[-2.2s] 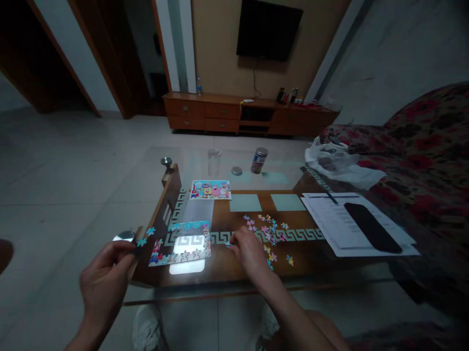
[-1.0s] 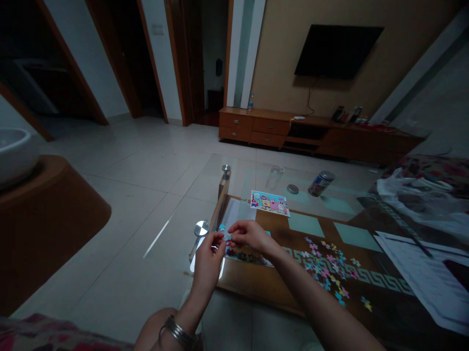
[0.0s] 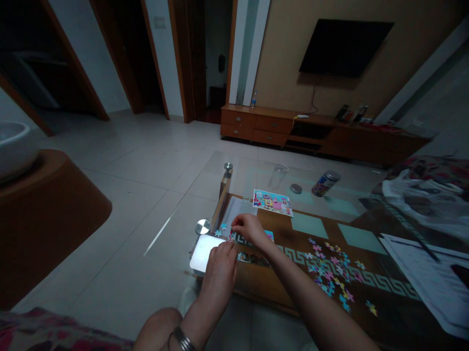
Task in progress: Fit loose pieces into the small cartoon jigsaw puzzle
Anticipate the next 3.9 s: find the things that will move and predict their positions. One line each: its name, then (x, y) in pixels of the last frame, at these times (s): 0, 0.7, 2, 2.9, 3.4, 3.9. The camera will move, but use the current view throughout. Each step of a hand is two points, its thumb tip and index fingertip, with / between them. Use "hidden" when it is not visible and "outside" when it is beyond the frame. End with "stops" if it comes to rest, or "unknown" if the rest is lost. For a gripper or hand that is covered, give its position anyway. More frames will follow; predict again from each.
left hand: (232, 262)/(240, 256) (232, 260)/(240, 257) (220, 248)/(224, 246) (226, 244)/(233, 232) stops
right hand: (234, 229)/(232, 228) (234, 230)/(232, 230) (294, 265)/(288, 267) (294, 280)/(281, 271) stops

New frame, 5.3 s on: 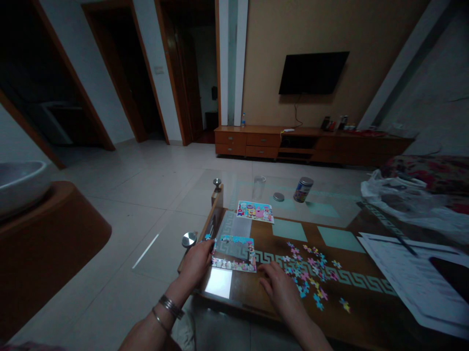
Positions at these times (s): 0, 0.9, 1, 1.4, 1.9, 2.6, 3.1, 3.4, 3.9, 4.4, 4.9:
left hand: (210, 253)/(216, 245) (210, 252)/(215, 244) (210, 252)/(216, 244) (210, 252)/(216, 244) (210, 252)/(216, 245) (203, 244)/(209, 241) (219, 237)/(223, 234) (223, 236)/(223, 234) (227, 235)/(224, 232) unknown
right hand: (266, 279)/(257, 272) (266, 279)/(258, 273) (266, 279)/(258, 273) (266, 279)/(258, 273) (266, 279)/(258, 274) (229, 240)/(227, 235) stops

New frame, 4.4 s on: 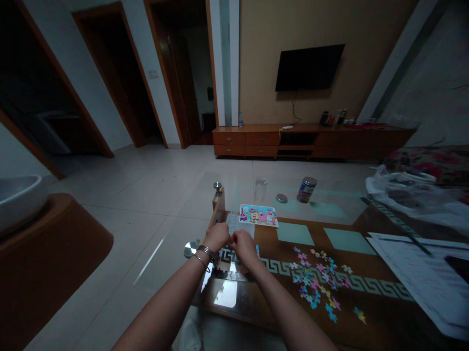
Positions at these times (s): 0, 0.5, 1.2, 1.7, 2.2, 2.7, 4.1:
light blue jigsaw edge piece: (231, 244) (231, 245) (222, 246) (215, 247) (214, 247) (220, 253) hidden
right hand: (234, 245)/(232, 243) (232, 245)/(231, 243) (231, 241)/(229, 241) (219, 243)/(216, 242) (221, 243)/(216, 243) (232, 235)/(225, 235) (281, 265)/(271, 264)

